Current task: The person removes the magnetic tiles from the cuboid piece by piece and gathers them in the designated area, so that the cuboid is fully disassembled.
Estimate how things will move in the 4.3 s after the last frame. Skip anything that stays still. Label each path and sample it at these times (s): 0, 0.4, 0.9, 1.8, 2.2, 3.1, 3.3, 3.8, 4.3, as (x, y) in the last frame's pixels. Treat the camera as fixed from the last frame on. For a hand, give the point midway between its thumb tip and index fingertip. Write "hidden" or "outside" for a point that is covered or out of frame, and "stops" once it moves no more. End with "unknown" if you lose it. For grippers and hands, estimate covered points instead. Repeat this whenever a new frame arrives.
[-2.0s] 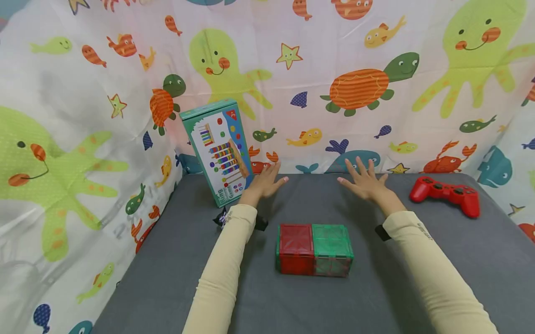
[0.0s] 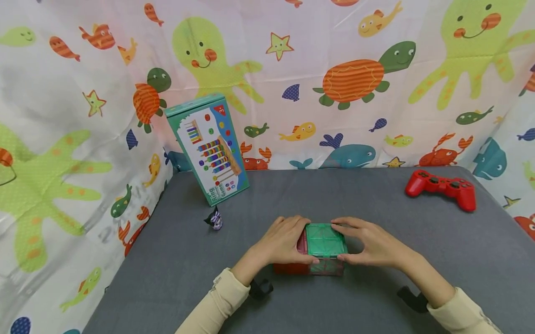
green square magnetic tile: (325, 239) (325, 239) (324, 217) (324, 188) (320, 177) (312, 177) stops
right hand: (335, 241) (335, 238) (336, 213) (336, 191) (334, 181) (325, 180) stops

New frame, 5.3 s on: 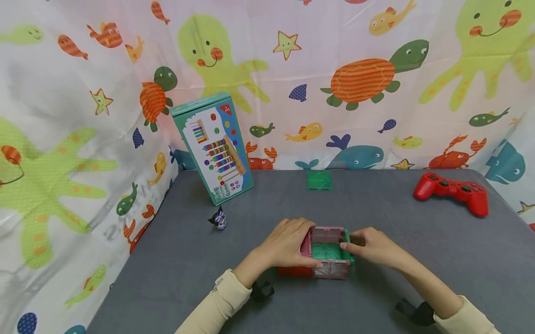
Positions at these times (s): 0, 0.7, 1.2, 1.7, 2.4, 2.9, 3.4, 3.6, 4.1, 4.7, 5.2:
green square magnetic tile: (349, 247) (354, 251) (361, 256) (357, 220) (354, 183) stops
right hand: (342, 243) (354, 247) (371, 251) unknown

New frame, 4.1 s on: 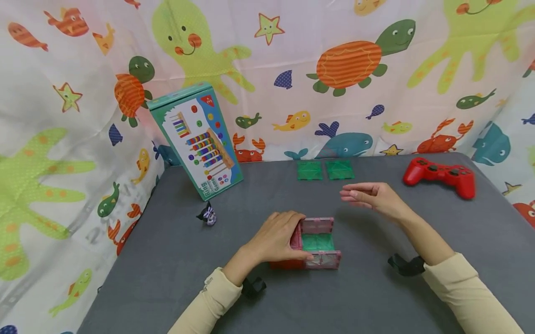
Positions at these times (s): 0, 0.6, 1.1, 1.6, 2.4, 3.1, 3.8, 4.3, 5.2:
pink square magnetic tile: (324, 260) (323, 260) (323, 260) (322, 258) (371, 187) (375, 173) (373, 168) stops
right hand: (348, 192) (335, 256) (333, 265) (334, 258) (385, 193) (388, 178) (388, 174) (387, 174) (338, 193)

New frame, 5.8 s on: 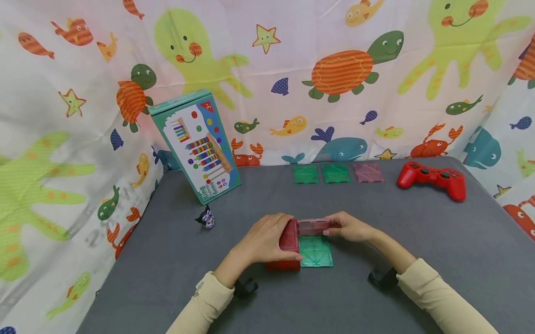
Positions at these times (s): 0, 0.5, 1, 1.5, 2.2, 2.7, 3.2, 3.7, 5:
pink square magnetic tile: (313, 227) (313, 229) (315, 226) (313, 204) (306, 199) stops
green square magnetic tile: (315, 251) (315, 251) (315, 251) (315, 251) (315, 251) (315, 251) (315, 251) (316, 256) (333, 226)
right hand: (321, 231) (324, 234) (324, 231) (323, 210) (317, 203) (320, 205) (331, 226) (329, 256) (350, 224)

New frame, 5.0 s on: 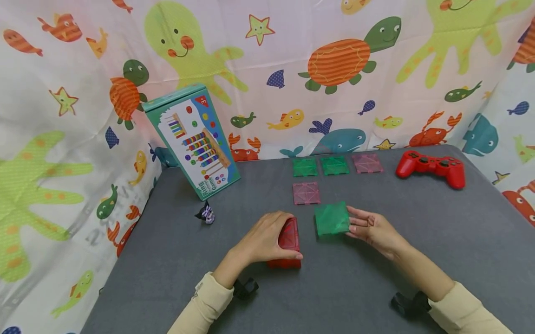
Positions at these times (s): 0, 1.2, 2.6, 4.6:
green square magnetic tile: (332, 219) (340, 190) stops
red square magnetic tile: (288, 235) (288, 235) (280, 235) (378, 188)
left hand: (300, 235) (299, 234) (274, 234) (275, 236)
right hand: (349, 216) (355, 194) (292, 234) (391, 190)

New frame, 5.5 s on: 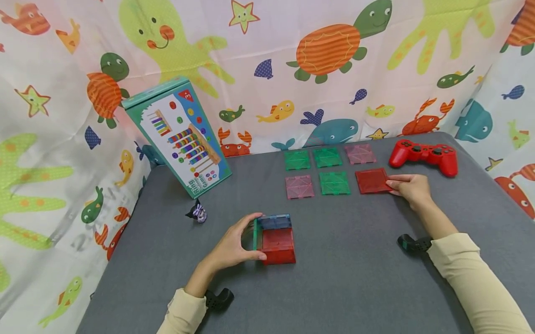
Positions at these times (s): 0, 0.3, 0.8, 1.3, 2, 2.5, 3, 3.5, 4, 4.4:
red square magnetic tile: (279, 257) (279, 257) (279, 257) (280, 257) (280, 255) (301, 227) (309, 215) (303, 217) stops
multicolored magnetic tile cuboid: (275, 238) (275, 238) (275, 238) (275, 238) (275, 238) (273, 240) (277, 258) (286, 264) (293, 266) (293, 265)
left hand: (267, 233) (267, 232) (265, 232) (266, 234) (266, 234) (264, 234) (267, 252) (276, 261) (284, 261) (284, 260)
right hand: (385, 179) (389, 178) (346, 199) (288, 255) (289, 254) (310, 230) (320, 218) (317, 218) (319, 217) (315, 238)

